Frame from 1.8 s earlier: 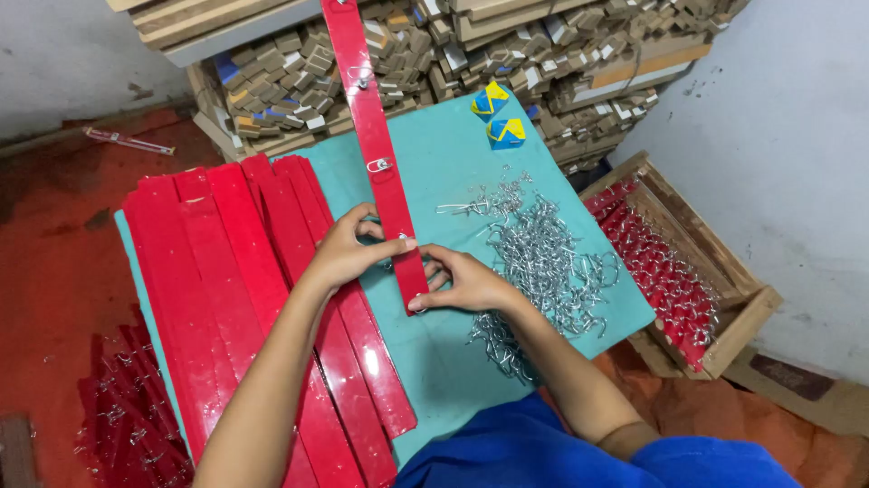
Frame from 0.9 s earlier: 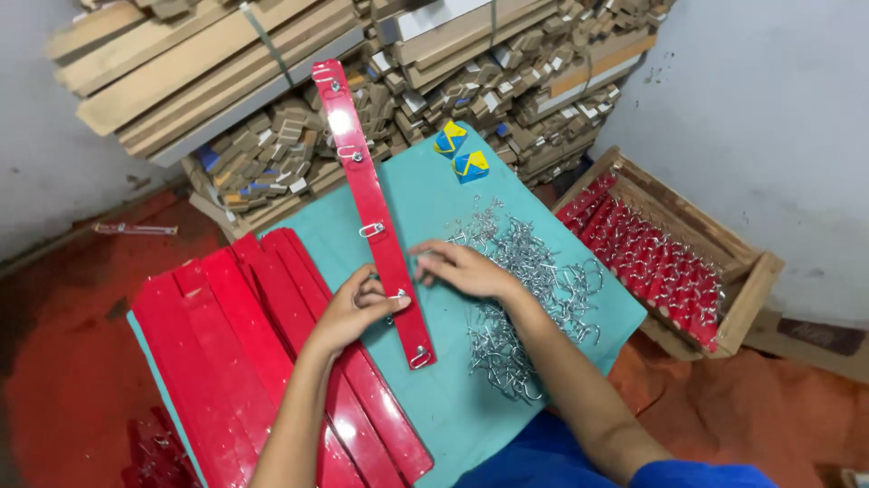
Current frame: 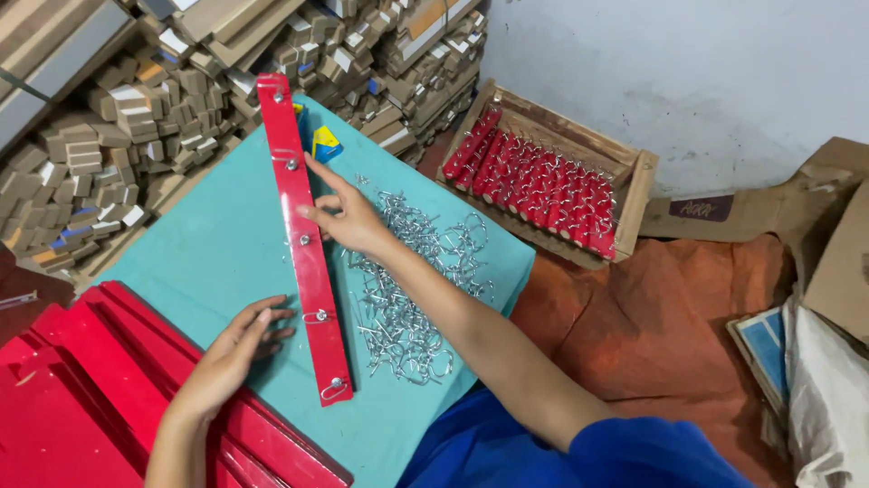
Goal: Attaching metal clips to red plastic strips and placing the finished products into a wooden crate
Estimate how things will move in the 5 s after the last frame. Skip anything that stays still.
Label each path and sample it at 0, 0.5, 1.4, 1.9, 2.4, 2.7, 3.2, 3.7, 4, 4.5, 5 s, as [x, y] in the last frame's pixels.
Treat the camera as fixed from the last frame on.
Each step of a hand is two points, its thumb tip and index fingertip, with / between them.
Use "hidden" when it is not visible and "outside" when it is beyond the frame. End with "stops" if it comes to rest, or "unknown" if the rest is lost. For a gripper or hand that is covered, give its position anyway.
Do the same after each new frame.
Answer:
red strip with metal hooks: [306, 241] [477, 129] [496, 119] [489, 120] [490, 125] [488, 134] [490, 143] [487, 130] stops
left hand: [264, 312]/[287, 299] [453, 237]/[453, 225] [486, 145]/[477, 148] [482, 134]/[461, 150] [466, 164]/[447, 166] [465, 171]/[443, 172] [464, 167]/[436, 168] [463, 158]/[443, 169] stops
right hand: [300, 209]/[308, 154] [482, 105]/[497, 75] [501, 115]/[509, 110] [495, 122]/[502, 115] [499, 119]/[506, 114] [494, 130]/[502, 125] [496, 140]/[498, 138] [496, 134]/[496, 131] [485, 142]/[494, 138] [490, 135]/[501, 132] [484, 138]/[495, 137]

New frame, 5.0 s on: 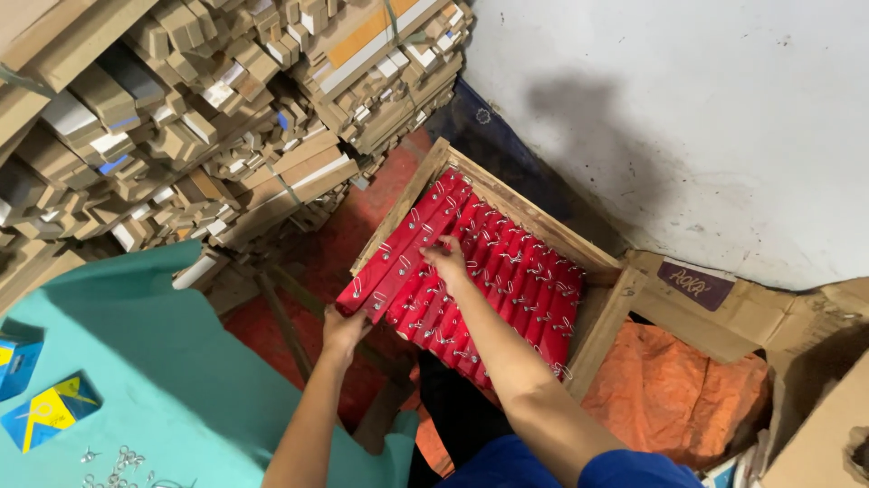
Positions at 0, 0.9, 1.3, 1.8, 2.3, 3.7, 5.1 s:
red strip with metal hooks: [417, 253] outside stops
red strip with metal hooks: [399, 241] outside stops
left hand: [370, 308]/[346, 304] [373, 381]/[370, 361] outside outside outside outside outside
right hand: [420, 247]/[441, 235] [450, 296]/[459, 271] outside outside outside outside outside

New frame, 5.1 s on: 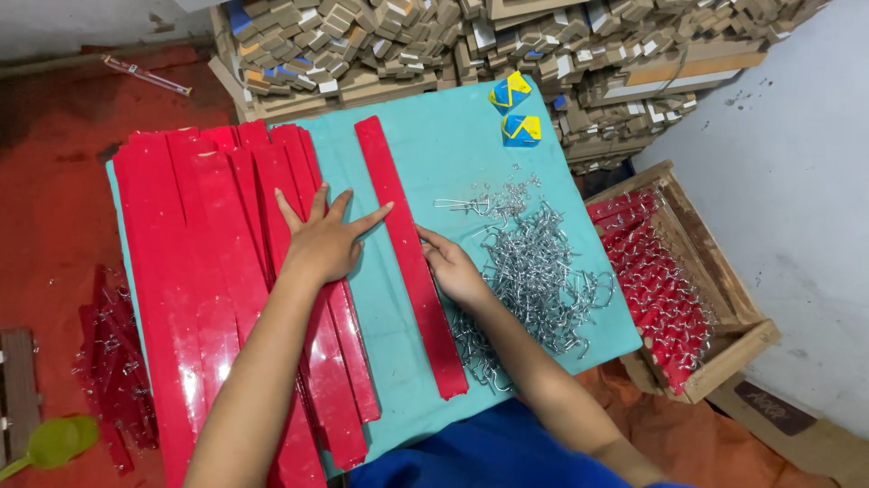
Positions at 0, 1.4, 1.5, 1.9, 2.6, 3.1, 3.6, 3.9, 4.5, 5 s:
plain red strip: [409, 253] [388, 265] [397, 242] [471, 125] [393, 278] [382, 261] [385, 264] [388, 266] [396, 265] [397, 268]
left hand: [359, 245]/[385, 214] [374, 229]/[368, 203] [373, 221]/[375, 194] [360, 199]/[358, 189] [378, 220]/[370, 220] [365, 232]/[357, 232] [370, 231]/[357, 231] [378, 232]/[360, 232] [388, 230]/[366, 208] [387, 234]/[374, 182]
right hand: [424, 249]/[408, 227] [383, 291]/[397, 266] [388, 266]/[401, 242] [416, 172]/[428, 146] [380, 228]/[380, 232] [379, 242]/[375, 239] [516, 185]/[516, 168] [511, 187]/[511, 181] [486, 169]/[482, 162] [372, 161]/[365, 154]

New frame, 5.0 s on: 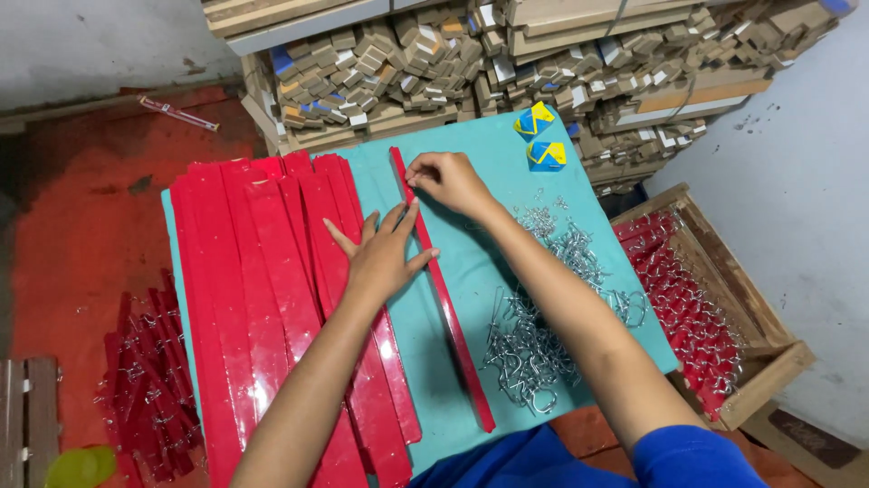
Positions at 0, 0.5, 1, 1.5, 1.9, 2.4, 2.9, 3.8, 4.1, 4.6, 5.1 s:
right hand: [412, 184]/[406, 177] [411, 187]/[411, 180] [407, 192]/[417, 189] [410, 192]/[417, 187] [410, 194]/[406, 186] [408, 201]/[408, 185] [409, 196]/[416, 190] [412, 196]/[408, 187] [410, 191]/[420, 190] [413, 195]/[415, 190] [420, 192]/[414, 184]

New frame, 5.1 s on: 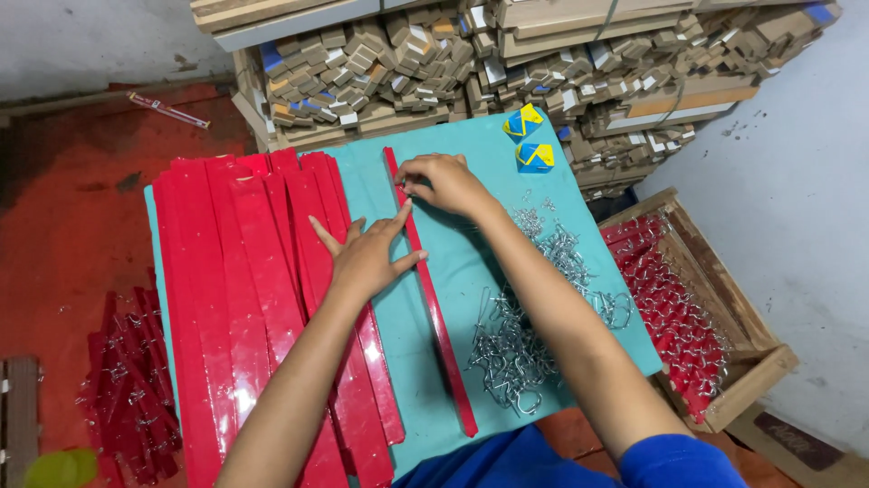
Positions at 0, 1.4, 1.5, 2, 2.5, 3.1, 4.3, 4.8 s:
plain red strip: [429, 287] [424, 274] [427, 271] [428, 262] [421, 257] [415, 234] stops
left hand: [420, 254]/[409, 203] [434, 293]/[404, 215] [436, 305]/[408, 210] [435, 292]/[436, 233] [431, 296]/[420, 251] [436, 269]/[426, 221] stops
right hand: [407, 191]/[402, 183] [391, 177]/[398, 178] [398, 179]/[405, 184] [531, 201]/[527, 198] [524, 204]/[522, 199] [460, 302]/[453, 298] [450, 314]/[460, 316] [445, 315]/[458, 312]

